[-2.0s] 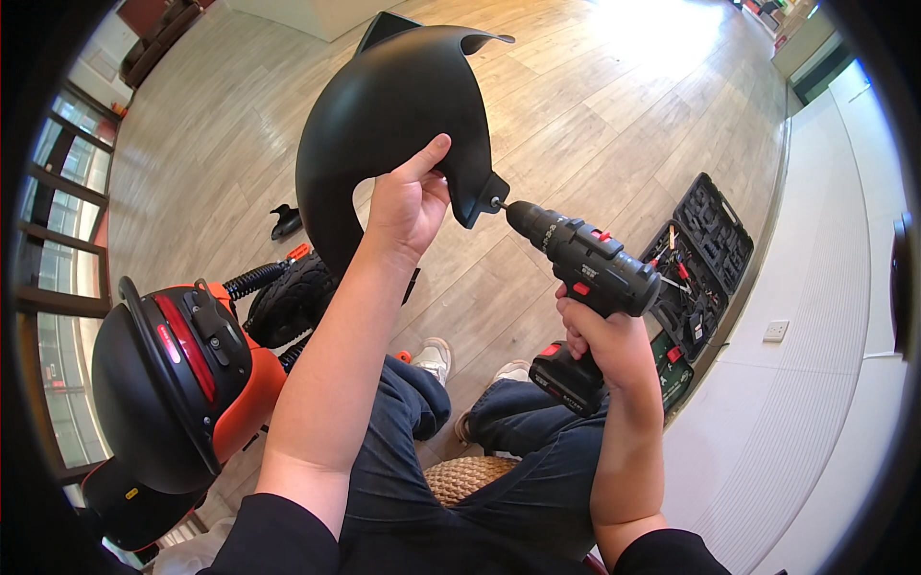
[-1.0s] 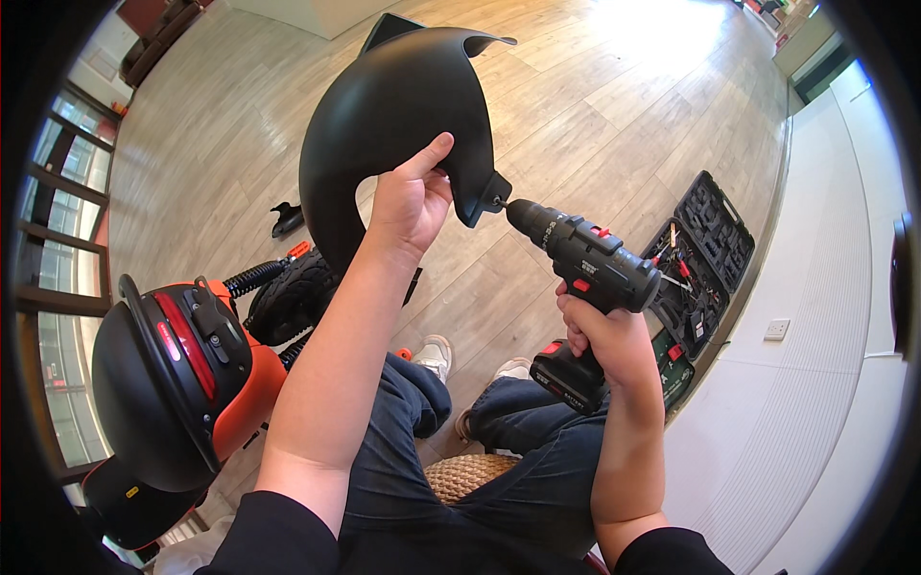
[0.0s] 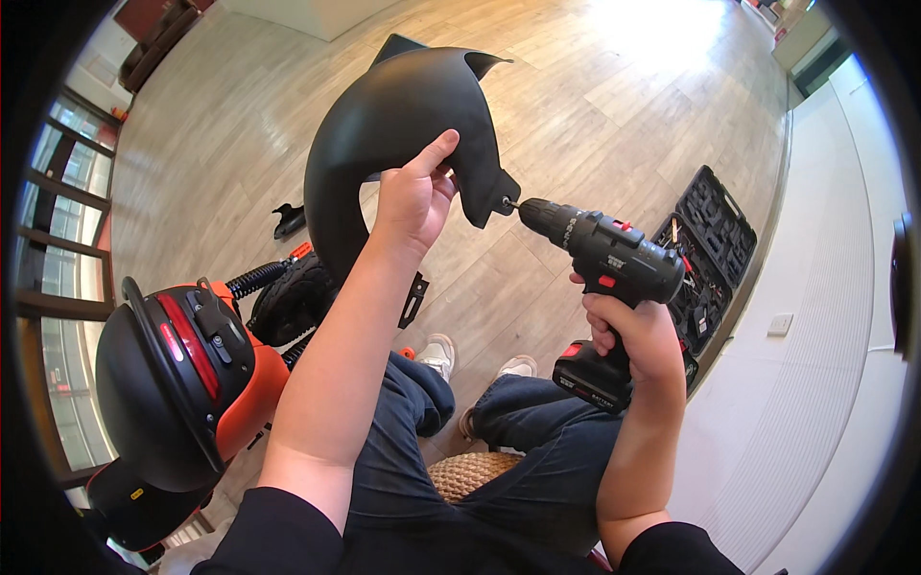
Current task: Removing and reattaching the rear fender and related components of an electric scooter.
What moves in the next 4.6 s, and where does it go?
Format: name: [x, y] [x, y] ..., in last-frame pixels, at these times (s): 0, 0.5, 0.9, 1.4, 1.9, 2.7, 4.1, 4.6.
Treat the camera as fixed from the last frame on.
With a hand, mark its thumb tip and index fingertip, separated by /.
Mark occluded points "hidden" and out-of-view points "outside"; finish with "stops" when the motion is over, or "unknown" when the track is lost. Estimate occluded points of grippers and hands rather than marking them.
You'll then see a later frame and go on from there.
black plastic rear fender: [396, 137] [402, 134] [450, 129] [484, 121] [392, 100] [383, 103] stops
black cordless drill: [607, 266] [632, 251] [632, 250] [618, 254] [619, 255] [586, 266] stops
small silver screw: [507, 201] [515, 191] [550, 209] [526, 198] [503, 188] [495, 187] stops
left hand: [454, 133]/[449, 122] [456, 138]/[470, 126] [486, 153]/[501, 136] [532, 180]/[525, 146] [461, 142]/[457, 115] [450, 142]/[446, 113] stops
right hand: [588, 300]/[580, 276] [597, 253]/[599, 241] [609, 250]/[589, 243] [596, 251]/[574, 254] [582, 271]/[581, 262] [560, 301]/[563, 274] [554, 295]/[558, 281] [557, 297]/[561, 285]

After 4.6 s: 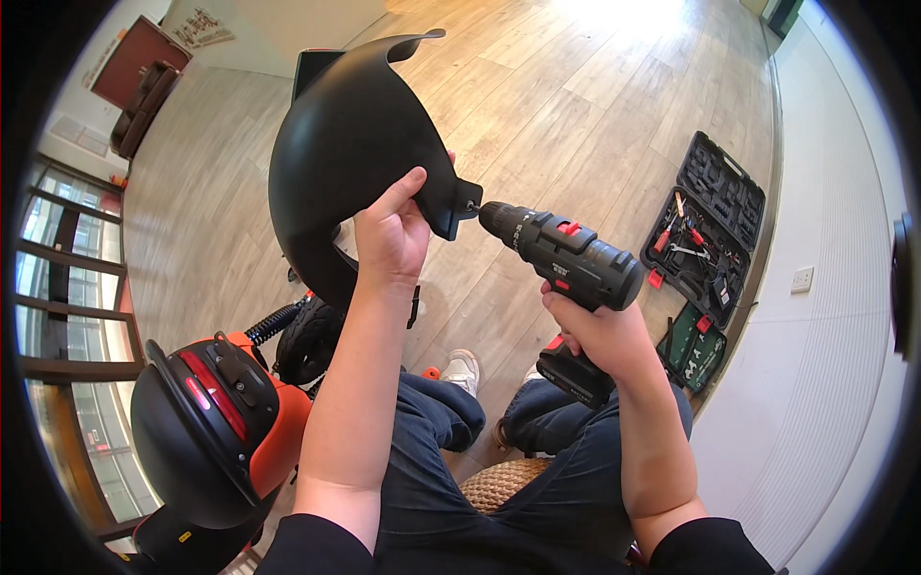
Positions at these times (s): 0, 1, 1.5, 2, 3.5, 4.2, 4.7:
black plastic rear fender: [347, 147] [346, 148] [346, 149] hidden [438, 185] stops
black cordless drill: [570, 266] [569, 266] [571, 265] [572, 265] [608, 233] [619, 231] [615, 229]
right hand: [549, 300]/[552, 287] [549, 301]/[552, 291] [550, 301]/[553, 289] [549, 300]/[553, 288] [561, 258]/[577, 249] [573, 255]/[584, 251] [571, 255]/[580, 256]

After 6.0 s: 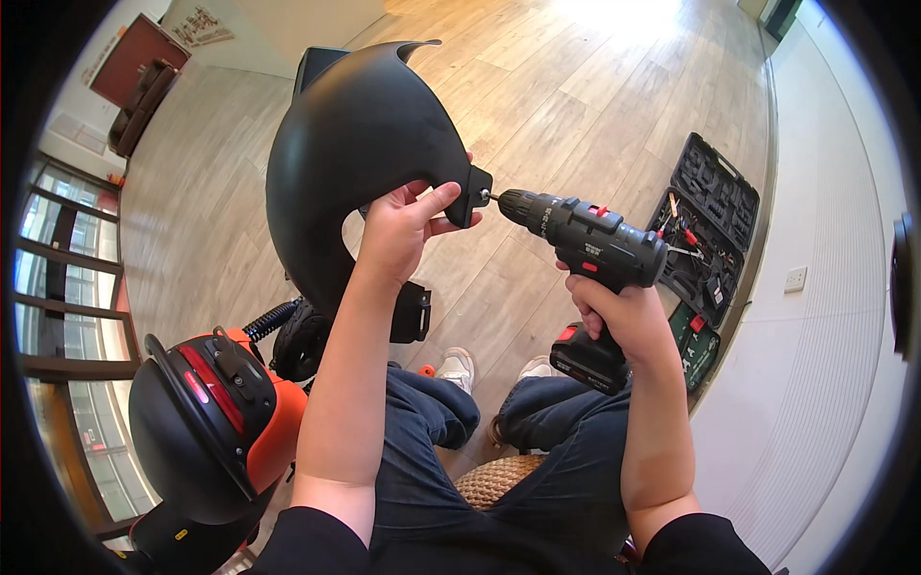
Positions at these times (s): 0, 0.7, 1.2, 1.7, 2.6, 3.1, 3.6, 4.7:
black plastic rear fender: [354, 144] [356, 142] [354, 143] [351, 144] [363, 146] [428, 183] [417, 199] [303, 218]
black cordless drill: [593, 253] [591, 255] [592, 256] [592, 255] [606, 239] [611, 221] [618, 227] [572, 270]
small silver screw: [485, 194] [485, 197] [485, 198] [484, 197] [495, 198] [537, 222] [574, 245] hidden
left hand: [457, 184]/[458, 157] [459, 185]/[460, 163] [459, 185]/[459, 162] [459, 185]/[459, 161] [467, 184]/[469, 160] [534, 227]/[539, 200] [549, 227]/[546, 206] [466, 192]/[474, 183]
right hand: [573, 284]/[568, 265] [569, 283]/[572, 275] [571, 287]/[570, 276] [571, 285]/[571, 277] [568, 267]/[571, 254] [565, 243]/[573, 239] [583, 243]/[598, 232] [568, 280]/[579, 276]

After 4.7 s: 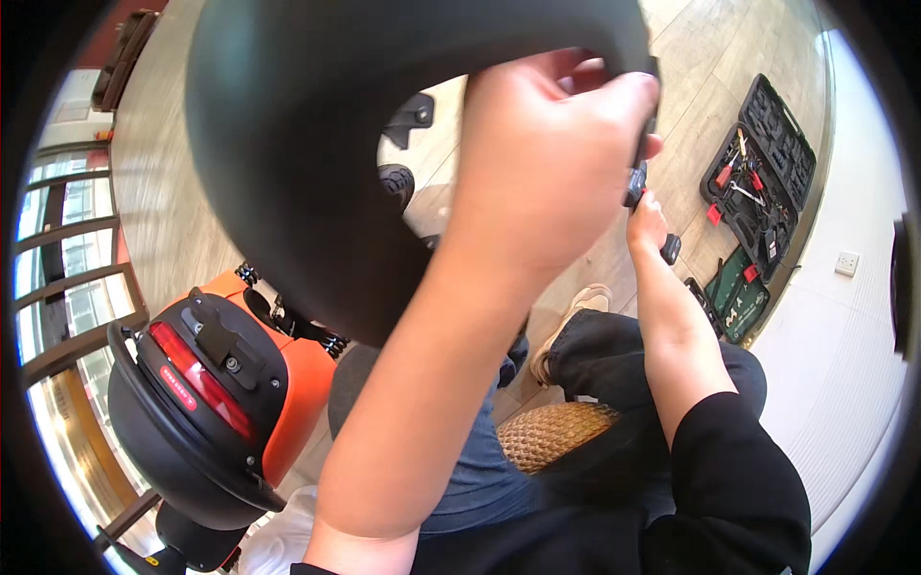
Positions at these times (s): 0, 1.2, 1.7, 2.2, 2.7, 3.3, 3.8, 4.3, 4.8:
black plastic rear fender: [317, 101] hidden hidden outside outside outside outside outside outside
black cordless drill: [639, 191] [892, 257] hidden hidden hidden outside [180, 135] [267, 203] [289, 208]
right hand: [633, 203]/[647, 200] [883, 307]/[887, 280] unknown

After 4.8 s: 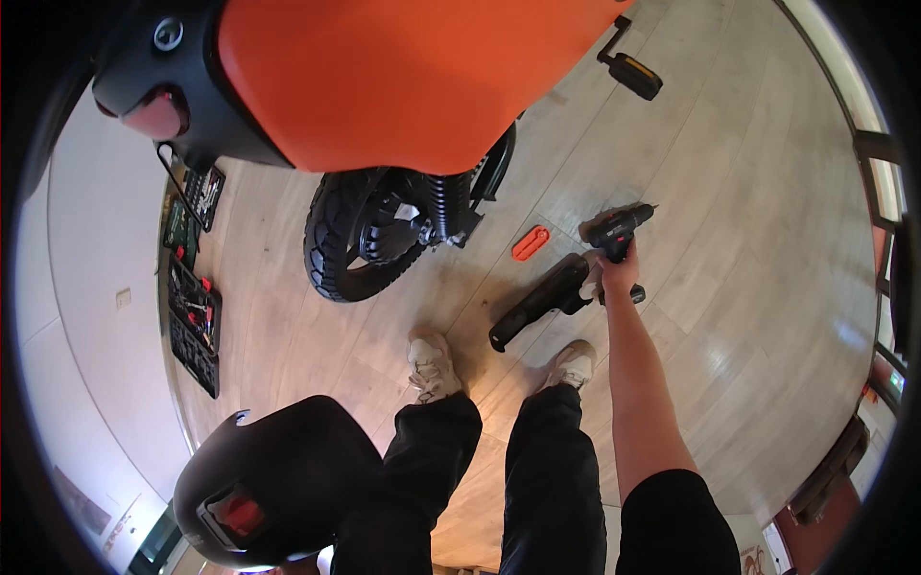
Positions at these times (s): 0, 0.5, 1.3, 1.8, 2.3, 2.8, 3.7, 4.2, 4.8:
black plastic rear fender: [276, 482] [325, 478] [369, 471] [405, 498] [378, 454] [303, 364] [334, 232] [349, 210] [331, 199]
left hand: [311, 554]/[309, 548] [342, 546]/[341, 530] [356, 527]/[361, 510] [362, 511]/[367, 492] outside [248, 520]/[232, 436] [255, 289]/[257, 237] [262, 263]/[272, 226] [274, 264]/[257, 227]
right hand: [597, 257]/[631, 235] [605, 357]/[629, 334] outside/[542, 574] [494, 505]/[472, 501] [473, 476]/[441, 460] [384, 427]/[370, 404] [361, 288]/[354, 280] [368, 270]/[382, 274] [356, 258]/[371, 267]

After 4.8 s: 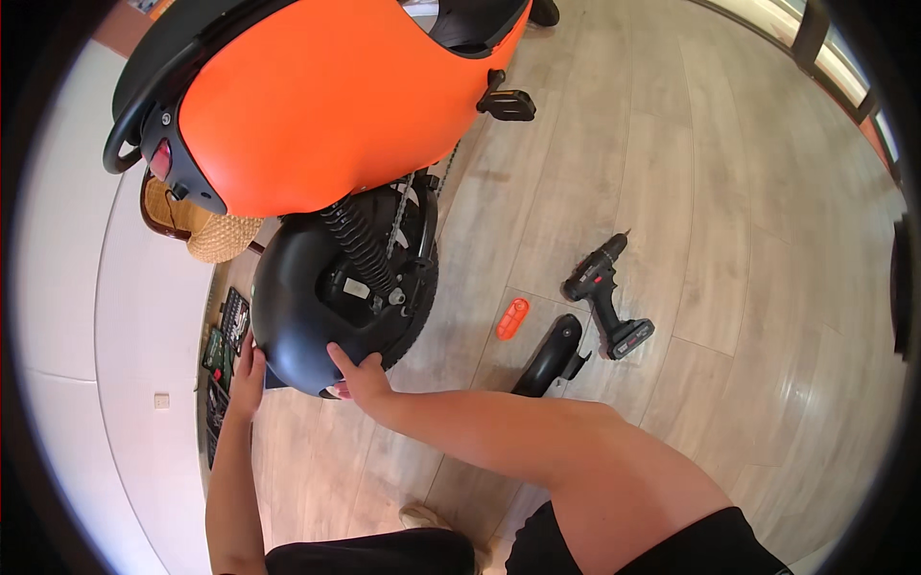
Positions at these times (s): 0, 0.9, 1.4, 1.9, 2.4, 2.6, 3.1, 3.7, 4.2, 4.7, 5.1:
black plastic rear fender: [309, 299] [305, 310] [299, 314] [301, 313] [301, 312] [302, 314] [301, 312] [307, 311] [297, 314] [303, 300] [311, 304]
left hand: [262, 350]/[255, 326] [255, 364]/[249, 354] [252, 369]/[244, 361] [256, 369]/[253, 357] [257, 368]/[253, 353] [262, 370]/[254, 356] [261, 362]/[253, 339] [259, 348]/[257, 334] [246, 342]/[253, 345] [246, 320]/[250, 331] [252, 322]/[257, 335]
right hand: [327, 344]/[353, 364] [345, 353]/[368, 377] [344, 347]/[358, 362] [346, 347]/[363, 364] [345, 348]/[361, 362] [347, 350]/[362, 361] [348, 348]/[365, 359] [360, 341]/[395, 334] [358, 342]/[389, 337] [372, 318]/[405, 319] [379, 314]/[423, 312]

